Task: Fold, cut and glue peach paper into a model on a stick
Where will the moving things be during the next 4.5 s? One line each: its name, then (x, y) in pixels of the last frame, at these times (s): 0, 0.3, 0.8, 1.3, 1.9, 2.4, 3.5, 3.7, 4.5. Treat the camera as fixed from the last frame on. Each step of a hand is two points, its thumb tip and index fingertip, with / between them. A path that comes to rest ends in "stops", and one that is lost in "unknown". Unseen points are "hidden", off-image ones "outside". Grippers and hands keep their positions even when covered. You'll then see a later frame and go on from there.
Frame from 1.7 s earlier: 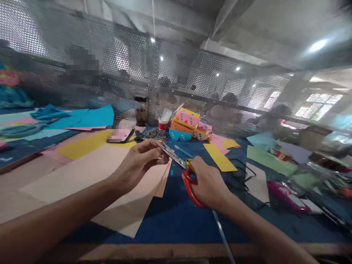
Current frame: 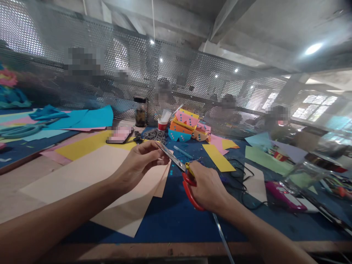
red-handled scissors: (186, 170) (186, 171) (186, 169) (189, 163) (190, 163) (189, 162) stops
small blue paper piece: hidden hidden (168, 158) (177, 175) stops
left hand: (167, 151)/(164, 154) (167, 151)/(164, 153) (171, 153)/(165, 156) (184, 175)/(177, 179) (182, 177)/(178, 178) (183, 176)/(175, 178) (182, 182)/(176, 178) (183, 178)/(176, 178) (182, 181)/(177, 179)
right hand: (189, 178)/(188, 178) (189, 178)/(188, 178) (181, 172)/(190, 178) (174, 175)/(180, 175) (176, 174)/(183, 176) (174, 174)/(180, 175) stops

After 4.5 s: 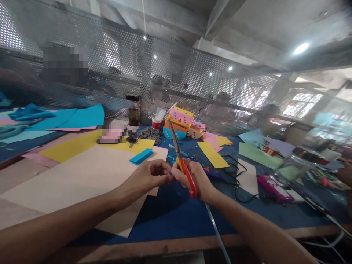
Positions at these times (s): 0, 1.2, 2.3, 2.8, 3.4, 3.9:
small blue paper piece: (171, 173) (171, 171) (165, 158) (161, 153) hidden hidden
left hand: (176, 179)/(171, 177) (175, 176)/(170, 175) (167, 158)/(161, 162) (163, 154)/(161, 151) stops
right hand: (169, 172)/(174, 175) (167, 171)/(176, 175) (181, 168)/(184, 165) (181, 171)/(185, 170) (182, 174)/(186, 172) (182, 175)/(185, 172)

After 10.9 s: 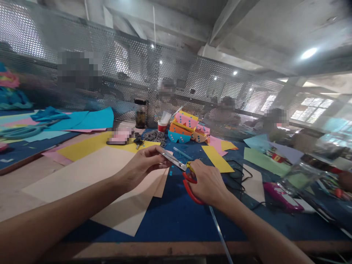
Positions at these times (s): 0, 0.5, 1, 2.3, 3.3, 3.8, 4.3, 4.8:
red-handled scissors: (186, 169) (186, 168) (185, 168) (186, 168) (186, 169) (189, 165) (208, 150) (215, 158)
small blue paper piece: hidden hidden hidden hidden hidden (167, 155) (170, 159) (171, 165)
left hand: (169, 158)/(166, 157) (169, 157)/(166, 156) (170, 157)/(166, 157) (169, 157)/(166, 156) (170, 159)/(167, 157) (169, 156)/(165, 156) (172, 160)/(168, 161) (174, 166)/(169, 167)
right hand: (188, 175)/(191, 174) (188, 175)/(191, 173) (187, 176)/(190, 172) (187, 176)/(190, 172) (188, 175)/(192, 175) (187, 170)/(194, 176) (205, 152)/(212, 154) (214, 157)/(221, 156)

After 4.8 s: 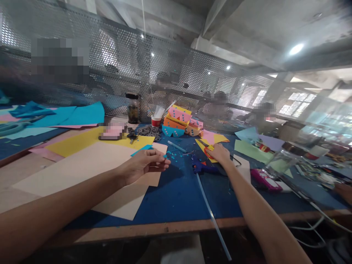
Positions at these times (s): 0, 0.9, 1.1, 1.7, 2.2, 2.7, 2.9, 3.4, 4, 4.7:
small blue paper piece: (165, 157) (169, 162) (173, 160) (177, 158) hidden hidden hidden hidden hidden hidden
blue glue gun with glue stick: (203, 167) (203, 167) (203, 167) (203, 167) (203, 167) (203, 167) (203, 167) (203, 167) (203, 167) (212, 161)
left hand: (168, 157)/(164, 158) (173, 158)/(168, 162) (176, 159)/(171, 161) (182, 157)/(176, 156) (179, 156)/(176, 155) (178, 155)/(174, 157) (175, 155)/(173, 156) (139, 192)/(139, 169) (130, 195)/(137, 174) (125, 191)/(137, 182)
right hand: (207, 149)/(213, 148) (209, 144)/(209, 143) (208, 144)/(208, 142) (206, 144)/(205, 144) (206, 144)/(205, 144) (205, 144)/(205, 144) (206, 144)/(205, 144) (205, 144)/(204, 142) (205, 151)/(203, 152) (217, 164)/(213, 158)

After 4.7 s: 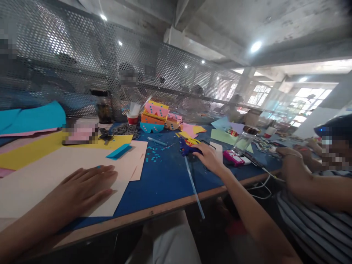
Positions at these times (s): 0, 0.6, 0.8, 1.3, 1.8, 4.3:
blue glue gun with glue stick: (190, 150) (205, 134) (204, 135) (203, 140) stops
large peach paper sheet: (69, 170) (69, 170) (69, 170) (69, 170) (69, 170) (81, 160)
left hand: (104, 193)/(117, 182) (106, 191)/(117, 175) (108, 193)/(118, 177) (114, 191)/(119, 175) (116, 158)/(114, 150) unknown
right hand: (194, 152)/(190, 147) (204, 137)/(207, 133) (204, 138)/(207, 135) (173, 139)/(171, 137) (109, 209)/(110, 192) (135, 149)/(134, 138)

